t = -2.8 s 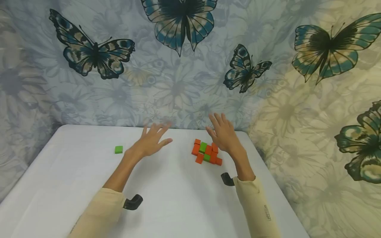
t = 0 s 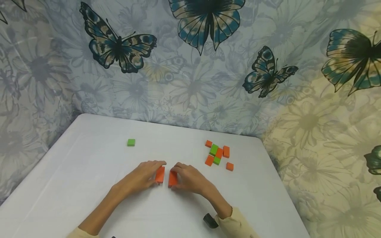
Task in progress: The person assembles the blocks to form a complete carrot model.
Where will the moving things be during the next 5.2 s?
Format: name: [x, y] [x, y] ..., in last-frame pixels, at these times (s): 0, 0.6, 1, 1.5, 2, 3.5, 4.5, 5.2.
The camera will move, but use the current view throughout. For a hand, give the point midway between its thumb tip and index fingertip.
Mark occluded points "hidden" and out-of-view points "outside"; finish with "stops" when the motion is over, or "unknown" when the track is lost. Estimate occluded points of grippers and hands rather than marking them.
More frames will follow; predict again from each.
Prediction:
orange rectangular block: [173, 178] [168, 175] [168, 174] [169, 175] [169, 174] [171, 171] stops
orange rectangular block: [226, 151] [226, 151] [226, 151] [226, 151] [226, 151] [226, 151] [221, 147] [199, 152]
left hand: [167, 174] [166, 175] [167, 175] [166, 176] [166, 177] [168, 188] stops
right hand: [176, 181] [169, 178] [169, 179] [170, 179] [170, 178] [231, 153] [226, 146] [203, 156]

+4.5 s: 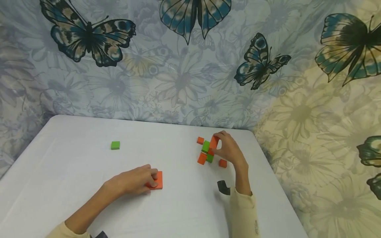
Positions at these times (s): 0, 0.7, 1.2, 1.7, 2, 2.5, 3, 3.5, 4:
orange rectangular block: [213, 145] [190, 153] [175, 174] [168, 176] [168, 175] [167, 176] [167, 176] stops
left hand: [158, 193] [158, 193] [159, 189] [161, 188] [161, 189] [161, 188] [161, 188] [162, 185] [162, 184]
right hand: [219, 144] [195, 156] [178, 175] [172, 178] [170, 181] [170, 180] [170, 180] [172, 178] [170, 177]

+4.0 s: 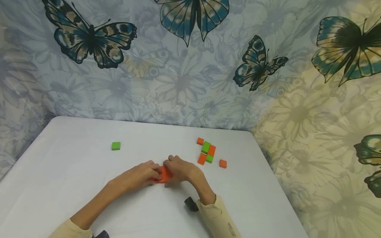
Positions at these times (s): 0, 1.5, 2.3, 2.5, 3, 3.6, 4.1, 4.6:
small orange square block: [200, 141] [190, 147] [180, 160] [175, 172] [159, 190] stops
right hand: [170, 177] [196, 147] [185, 164] [179, 175] [164, 190] [161, 187] [160, 187] [164, 183]

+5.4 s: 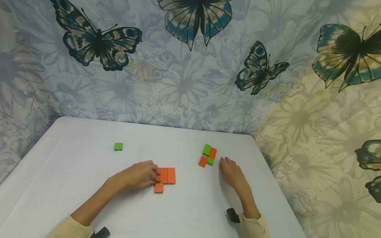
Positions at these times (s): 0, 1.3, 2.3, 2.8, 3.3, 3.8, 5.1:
small orange square block: hidden [220, 171] [193, 177] [177, 186] [168, 188] stops
orange rectangular block: [213, 153] [213, 153] [213, 153] [213, 153] [213, 153] [213, 153] [220, 159]
right hand: [226, 165] [225, 173] [200, 180] [182, 188] [174, 189] [171, 190] [229, 163]

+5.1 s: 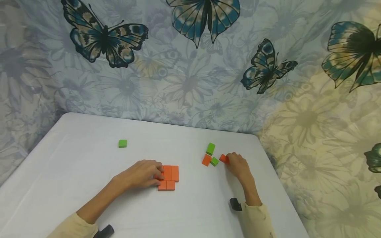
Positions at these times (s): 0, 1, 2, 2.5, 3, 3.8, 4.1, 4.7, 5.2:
orange rectangular block: [224, 159] [195, 179] [166, 195] stops
orange triangular block: [207, 160] [207, 160] [207, 160] [207, 160] [207, 160] [192, 169] [197, 169] [198, 172] [192, 177]
right hand: [234, 162] [202, 182] [172, 199] [170, 198] [195, 165] [201, 169] [204, 169] [205, 174] [198, 180]

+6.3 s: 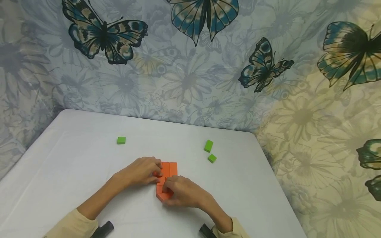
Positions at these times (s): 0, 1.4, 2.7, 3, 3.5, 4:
green rectangular block: [208, 145] [201, 149] [169, 154] [168, 157] [164, 159] [165, 159]
right hand: [170, 199] [203, 156] [178, 156] [175, 155] [172, 157] [173, 159]

